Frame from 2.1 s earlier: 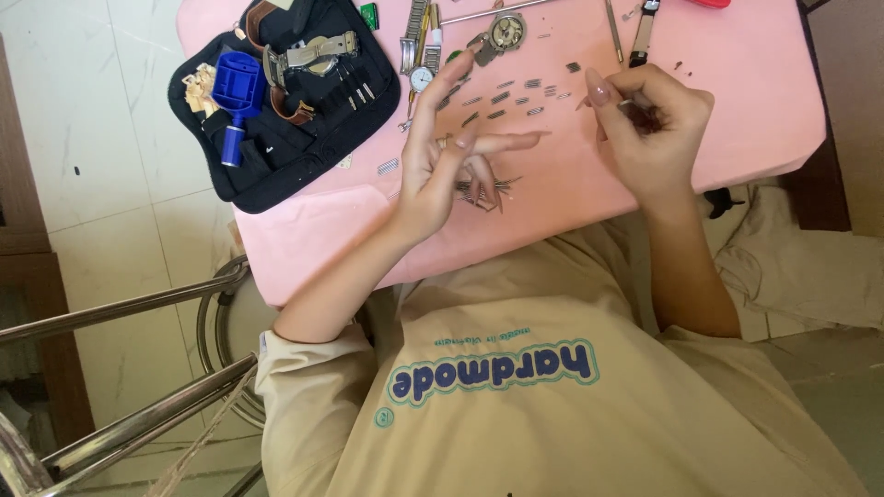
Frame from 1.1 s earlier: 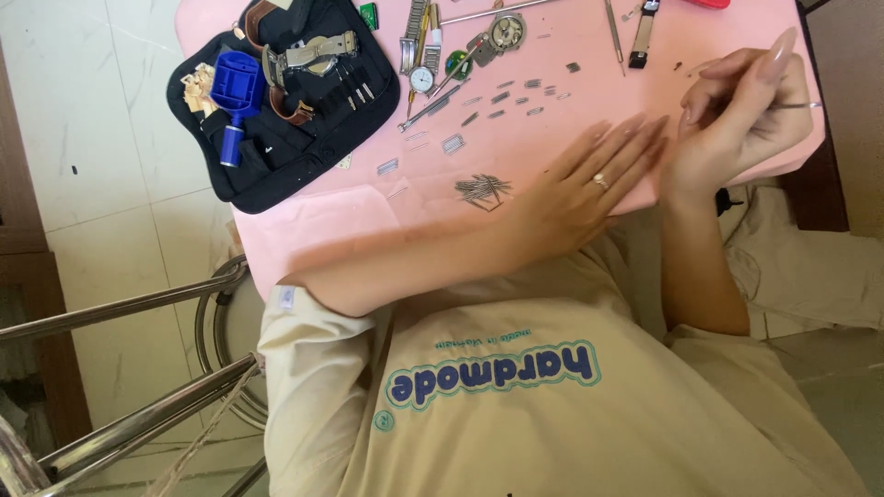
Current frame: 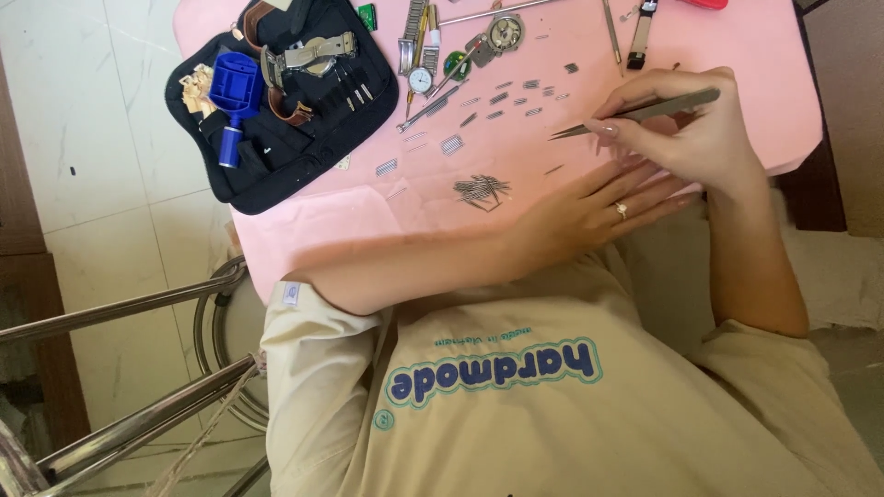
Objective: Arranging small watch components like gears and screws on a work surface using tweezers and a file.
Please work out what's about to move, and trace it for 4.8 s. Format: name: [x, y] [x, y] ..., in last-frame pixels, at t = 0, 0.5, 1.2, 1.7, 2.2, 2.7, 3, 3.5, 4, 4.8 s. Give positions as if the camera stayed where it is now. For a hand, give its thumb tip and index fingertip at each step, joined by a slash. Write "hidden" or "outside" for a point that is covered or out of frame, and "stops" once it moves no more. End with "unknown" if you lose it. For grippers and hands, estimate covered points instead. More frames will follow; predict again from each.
metal tweezers: [638, 113] [626, 136] [624, 135] [515, 71] [511, 65] [512, 66] [514, 61] [515, 61] [513, 62] [514, 48]
thin metal watch pin: [554, 170] [554, 170] [552, 169] [469, 119] [467, 119] [468, 119] hidden hidden hidden hidden
left hand: [621, 209]/[685, 191] [610, 210]/[665, 183] [615, 208]/[670, 185] [633, 196]/[695, 174] [632, 202]/[689, 180] [634, 204]/[684, 180] stops
right hand: [604, 134]/[606, 114] [608, 155]/[607, 138] [605, 156]/[605, 138] [502, 102]/[495, 93] [499, 93]/[491, 89] [494, 96]/[489, 88] [494, 90]/[493, 81] [497, 86]/[497, 79] [495, 87]/[495, 80] [492, 74]/[494, 67]

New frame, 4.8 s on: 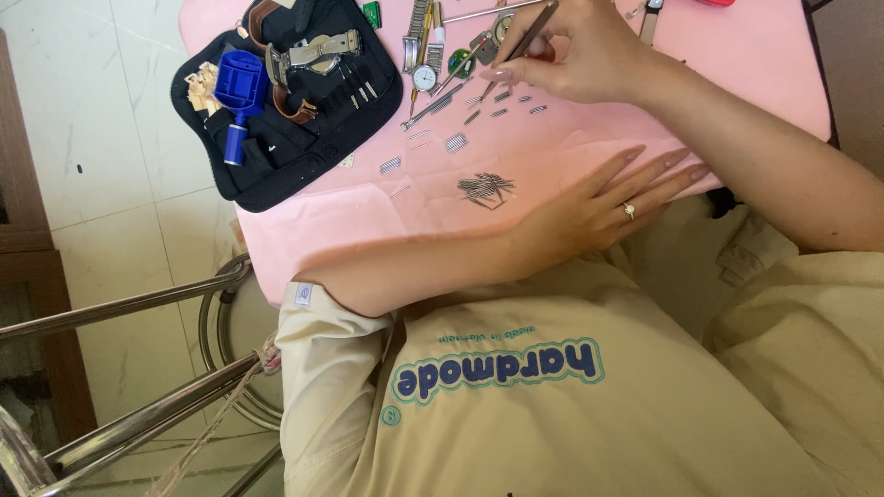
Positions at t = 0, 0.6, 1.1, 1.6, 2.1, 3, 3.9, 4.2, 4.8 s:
metal tweezers: [521, 47] [520, 46] [520, 46] [520, 46] [522, 39] [520, 28] [583, 37] [609, 41] [599, 44]
left hand: [643, 203]/[689, 178] [637, 205]/[686, 181] [641, 202]/[690, 178] [639, 201]/[687, 177] [636, 201]/[688, 175] [646, 239]/[687, 223] [483, 73]/outside [421, 43]/outside [386, 39]/outside
right hand: [499, 73]/[500, 66] [495, 65]/[502, 62] [495, 67]/[503, 64] [496, 67]/[503, 62] [500, 59]/[507, 49] [505, 43]/[509, 33] unknown

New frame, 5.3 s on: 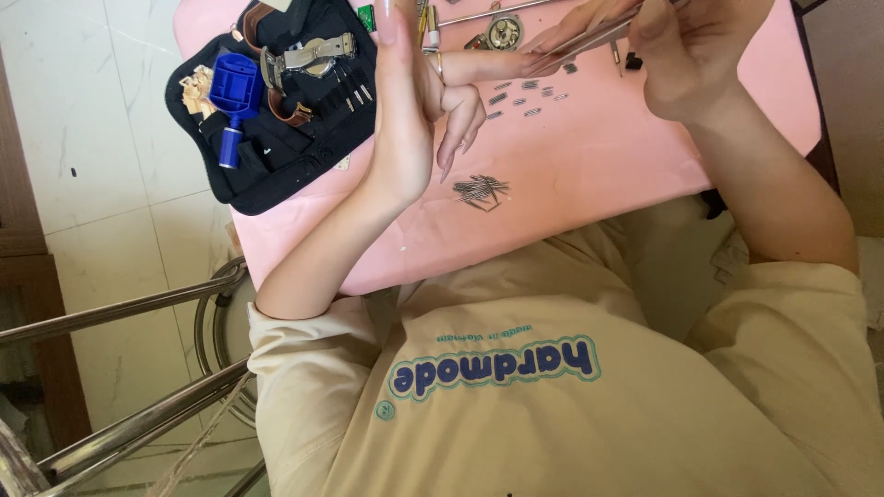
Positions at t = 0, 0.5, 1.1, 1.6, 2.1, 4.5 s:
left hand: [383, 33]/outside [394, 34]/[488, 10] [390, 31]/[493, 6] [396, 34]/outside [394, 31]/outside [365, 67]/outside
right hand: [646, 14]/[645, 8] [636, 11]/[632, 15] [617, 9]/[623, 24] [649, 5]/[644, 19] [634, 11]/[638, 26] unknown

